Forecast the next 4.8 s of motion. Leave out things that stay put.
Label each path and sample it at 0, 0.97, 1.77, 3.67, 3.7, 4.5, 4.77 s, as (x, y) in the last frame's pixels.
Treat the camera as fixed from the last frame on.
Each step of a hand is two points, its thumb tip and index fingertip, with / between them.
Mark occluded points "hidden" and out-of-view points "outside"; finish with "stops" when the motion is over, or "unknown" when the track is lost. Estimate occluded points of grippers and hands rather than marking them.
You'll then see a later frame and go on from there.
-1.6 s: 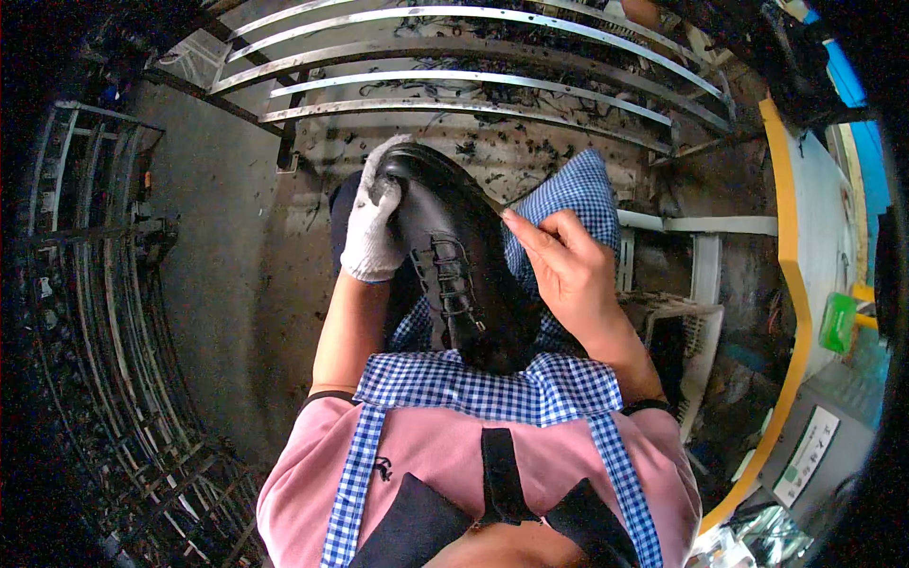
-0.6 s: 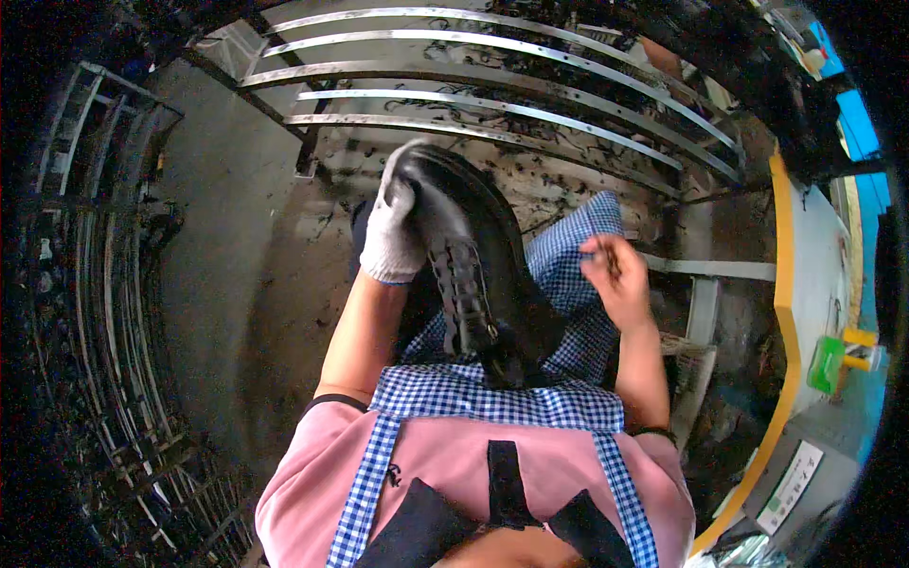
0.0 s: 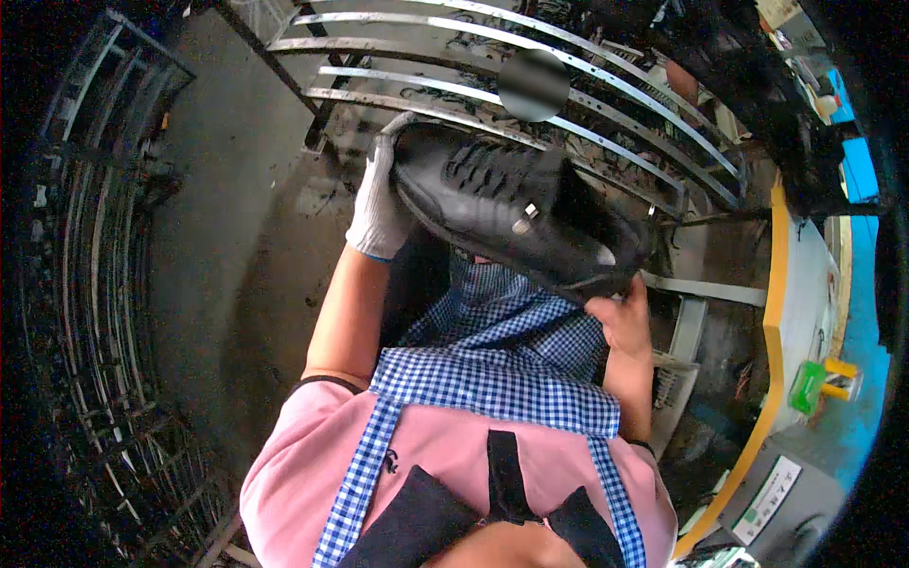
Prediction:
black lace-up leather shoe: hidden hidden hidden (408, 160) (406, 160) (508, 149) (491, 164)
left hand: (381, 132)/(415, 115) (441, 131)/(451, 133) (450, 125)/(455, 118) (315, 96)/(365, 81) (305, 95)/(354, 80) (403, 134)/(400, 107) (454, 171)/(475, 160)

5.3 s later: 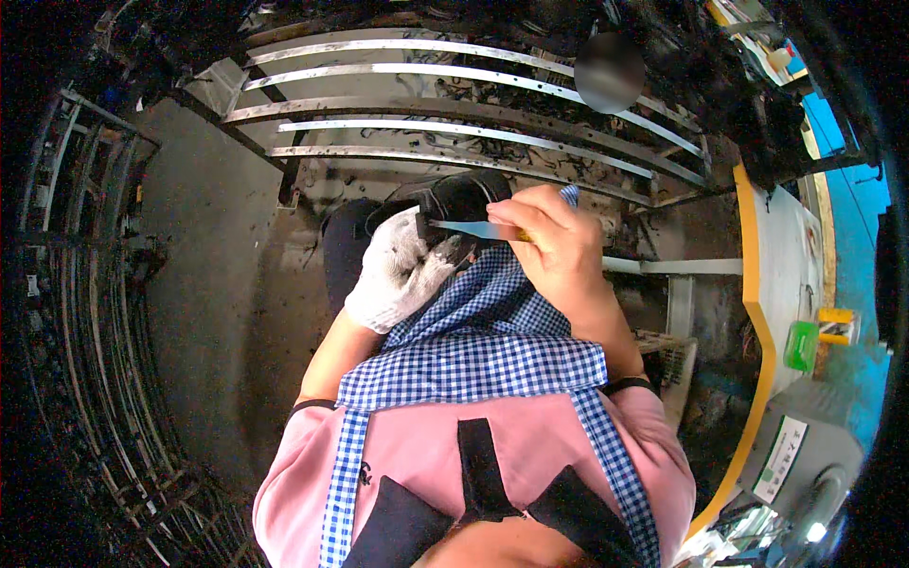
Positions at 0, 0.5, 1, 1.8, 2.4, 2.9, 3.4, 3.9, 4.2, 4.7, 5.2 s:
yellow-handled trimming knife: (490, 230) (515, 214) (517, 245) (518, 236) (504, 230) (513, 219) (487, 196) (485, 214) (483, 225) (501, 234) (508, 226)
left hand: (460, 244)/(468, 222) (429, 238)/(434, 215) (469, 249)/(477, 220) (471, 253)/(477, 215) (464, 252)/(468, 208) (407, 201)/(446, 179) (445, 234)/(437, 198) (443, 232)/(443, 202) (452, 241)/(458, 214) (460, 240)/(457, 209) (463, 244)/(463, 217)
right hand: (503, 232)/(493, 208) (488, 223)/(507, 182) (526, 224)/(516, 202) (512, 213)/(524, 200) (512, 219)/(505, 202) (495, 222)/(501, 172) (530, 231)/(505, 205) (520, 221)/(497, 182) (506, 215)/(483, 192) (515, 214)/(490, 190) (512, 206)/(508, 193)

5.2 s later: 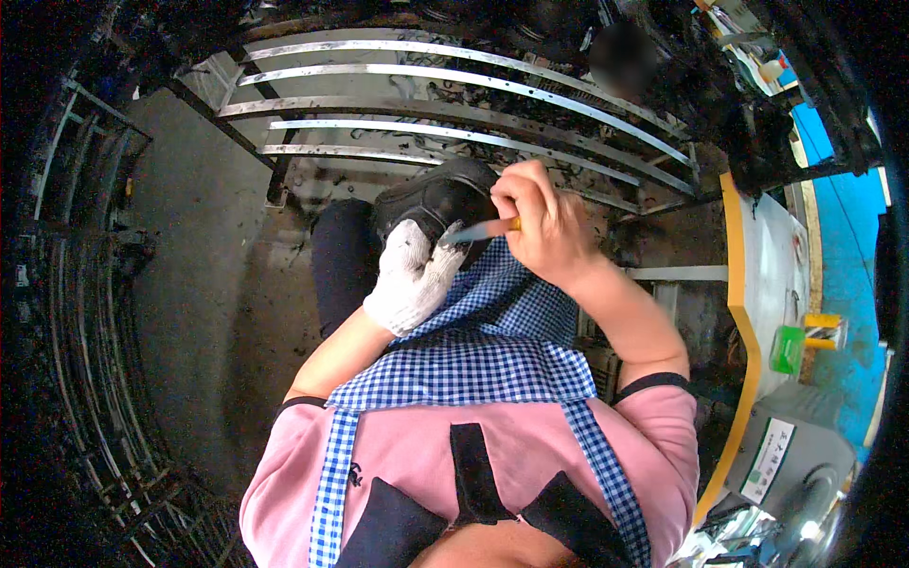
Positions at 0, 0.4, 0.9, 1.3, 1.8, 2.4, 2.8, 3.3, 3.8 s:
black lace-up leather shoe: (438, 203) (457, 218) (444, 214) (435, 212) (448, 214) (457, 219) (415, 204) (448, 217) (430, 67)
yellow-handled trimming knife: (497, 227) (537, 135) (485, 244) (480, 254) (507, 251) hidden hidden hidden hidden
left hand: (452, 244)/(453, 218) (453, 240)/(458, 223) (444, 245)/(452, 208) (450, 240)/(459, 214) (459, 246)/(466, 222) (429, 244)/(440, 220) (484, 312)/(482, 292) (343, 206)/(329, 148) (394, 226)/(340, 143)
right hand: (502, 208)/(498, 195) (520, 160)/(528, 152) (508, 224)/(488, 208) (500, 235)/(500, 221) (516, 239)/(522, 223) (534, 202)/(528, 189) (515, 247)/(489, 240) (563, 237)/(537, 225) (436, 231)/(470, 162)

